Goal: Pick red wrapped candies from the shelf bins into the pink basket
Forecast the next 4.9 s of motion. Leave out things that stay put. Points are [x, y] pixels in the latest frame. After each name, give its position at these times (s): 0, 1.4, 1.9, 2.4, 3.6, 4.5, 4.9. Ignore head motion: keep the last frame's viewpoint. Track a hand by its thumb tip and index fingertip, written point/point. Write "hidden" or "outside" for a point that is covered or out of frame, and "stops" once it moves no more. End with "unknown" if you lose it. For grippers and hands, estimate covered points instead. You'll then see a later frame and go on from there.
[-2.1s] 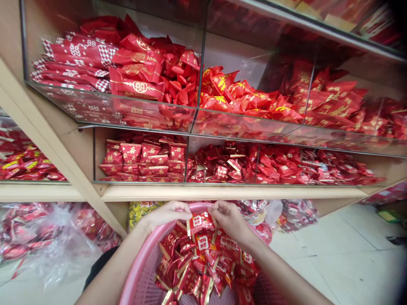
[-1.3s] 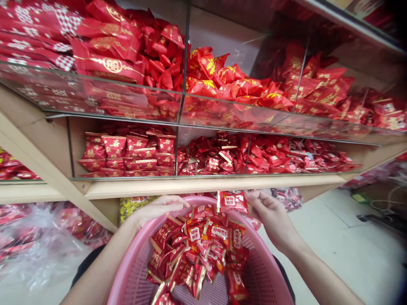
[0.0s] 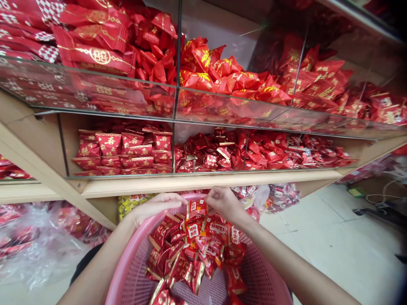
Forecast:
pink plastic basket: [197, 259] [198, 256] [198, 256] [195, 246] [195, 232] [197, 237] [195, 242]
right hand: [205, 199]/[209, 202] [216, 199]/[214, 204] [219, 196]/[226, 205] [207, 194]/[225, 202] [181, 161]/[186, 161] [175, 144]/[177, 143] [222, 166]/[215, 163]

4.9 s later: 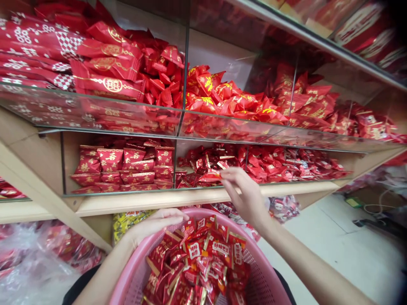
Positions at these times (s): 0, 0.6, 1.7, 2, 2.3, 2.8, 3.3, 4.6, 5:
pink plastic basket: [198, 266] [200, 277] [202, 281] [201, 280] [200, 276] [198, 275] [197, 261] stops
small bunch of red candies: [216, 175] [251, 239] [266, 258] [251, 235] [233, 234] [239, 239] hidden hidden hidden
right hand: [225, 183]/[218, 179] [267, 247]/[262, 240] [272, 255]/[263, 240] [252, 239]/[247, 235] [234, 232]/[232, 228] [238, 238]/[236, 233] [200, 164]/[197, 163] [177, 159]/[178, 156] [189, 139]/[187, 138]

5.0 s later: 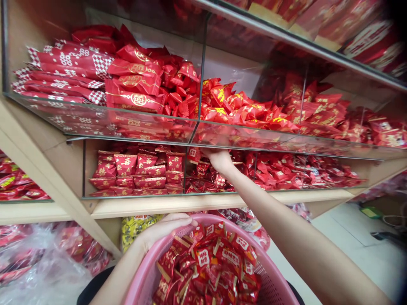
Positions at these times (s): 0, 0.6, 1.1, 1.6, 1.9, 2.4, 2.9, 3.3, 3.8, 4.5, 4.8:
pink plastic basket: [209, 269] [211, 278] [209, 284] [210, 286] [210, 286] [210, 294] [212, 292] [211, 290] [211, 292] [211, 291] [210, 289]
red and orange candy with white label: [195, 155] [213, 215] [206, 218] [200, 221] [200, 219] [200, 220] [201, 220] [201, 220] [201, 221] [199, 223] [212, 222]
red and orange candy with white label: hidden [226, 199] [206, 220] [228, 215] [241, 222] [241, 234] [238, 226] [223, 227] [220, 229] hidden hidden
left hand: [191, 220]/[198, 226] [191, 218]/[200, 224] [194, 232]/[197, 234] [192, 222]/[197, 226] [192, 222]/[198, 223] [192, 222]/[197, 224] [193, 222]/[198, 224] [192, 222]/[196, 225] [192, 222]/[195, 225] [192, 223]/[195, 225] [188, 212]/[197, 227]
right hand: [199, 144]/[198, 144] [234, 199]/[231, 197] [216, 216]/[217, 222] [237, 216]/[236, 214] [253, 228]/[248, 211] [252, 230]/[250, 219] [246, 235]/[242, 213] [227, 232]/[221, 216] [218, 232]/[213, 217] [216, 228]/[205, 221] [228, 224]/[227, 232]

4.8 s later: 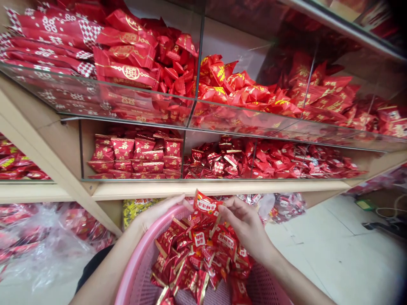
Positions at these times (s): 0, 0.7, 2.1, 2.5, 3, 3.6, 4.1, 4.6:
pink plastic basket: [203, 263] [204, 266] [204, 265] [204, 271] [204, 277] stops
red and orange candy with white label: [207, 204] [256, 223] [237, 216] [236, 220] [264, 269] [248, 285] [267, 288] [259, 260]
right hand: [222, 206]/[221, 214] [255, 207]/[251, 204] [232, 216]/[230, 211] [236, 225]/[231, 212] [266, 280]/[256, 255] [249, 289]/[248, 277] [266, 291]/[266, 280] [262, 264]/[260, 259]

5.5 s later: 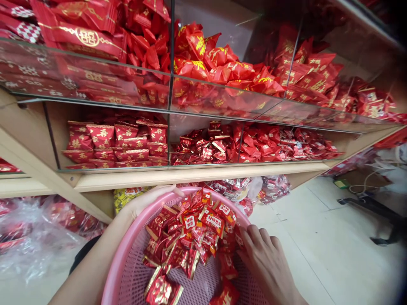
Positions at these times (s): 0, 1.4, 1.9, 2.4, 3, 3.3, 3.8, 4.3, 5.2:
pink plastic basket: [192, 256] [191, 254] [192, 259] [191, 240] [187, 231] [189, 235] [193, 245] stops
red and orange candy with white label: [239, 237] [238, 241] [240, 243] hidden hidden hidden [244, 245] stops
dark red candy with gold print: hidden hidden hidden hidden hidden [242, 148] [197, 193] [189, 203] [189, 195]
left hand: [176, 188]/[183, 194] [175, 188]/[183, 195] [175, 189]/[183, 195] [175, 188]/[182, 195] [174, 187]/[181, 195] [174, 188]/[181, 195] [178, 197]/[183, 200] [179, 200]/[178, 203] [178, 200]/[176, 204]

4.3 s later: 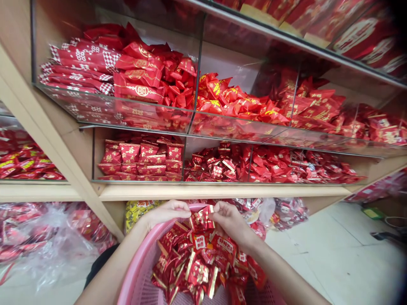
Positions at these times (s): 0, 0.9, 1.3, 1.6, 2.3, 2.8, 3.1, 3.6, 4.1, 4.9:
pink plastic basket: [203, 265] [204, 266] [203, 266] [201, 265] [202, 268] [202, 268] [203, 269] [203, 271] [200, 273] [199, 274]
dark red candy with gold print: [202, 219] [202, 211] [197, 208] [193, 206] [193, 218] [196, 225] [199, 222] [199, 221] hidden hidden
right hand: [208, 213]/[216, 216] [198, 211]/[203, 208] [192, 225]/[195, 205] [184, 225]/[186, 206] [206, 226]/[202, 224] [202, 221]/[204, 227] [206, 220]/[210, 225] [208, 217]/[213, 223] [217, 233]/[221, 243] [202, 258]/[209, 267]

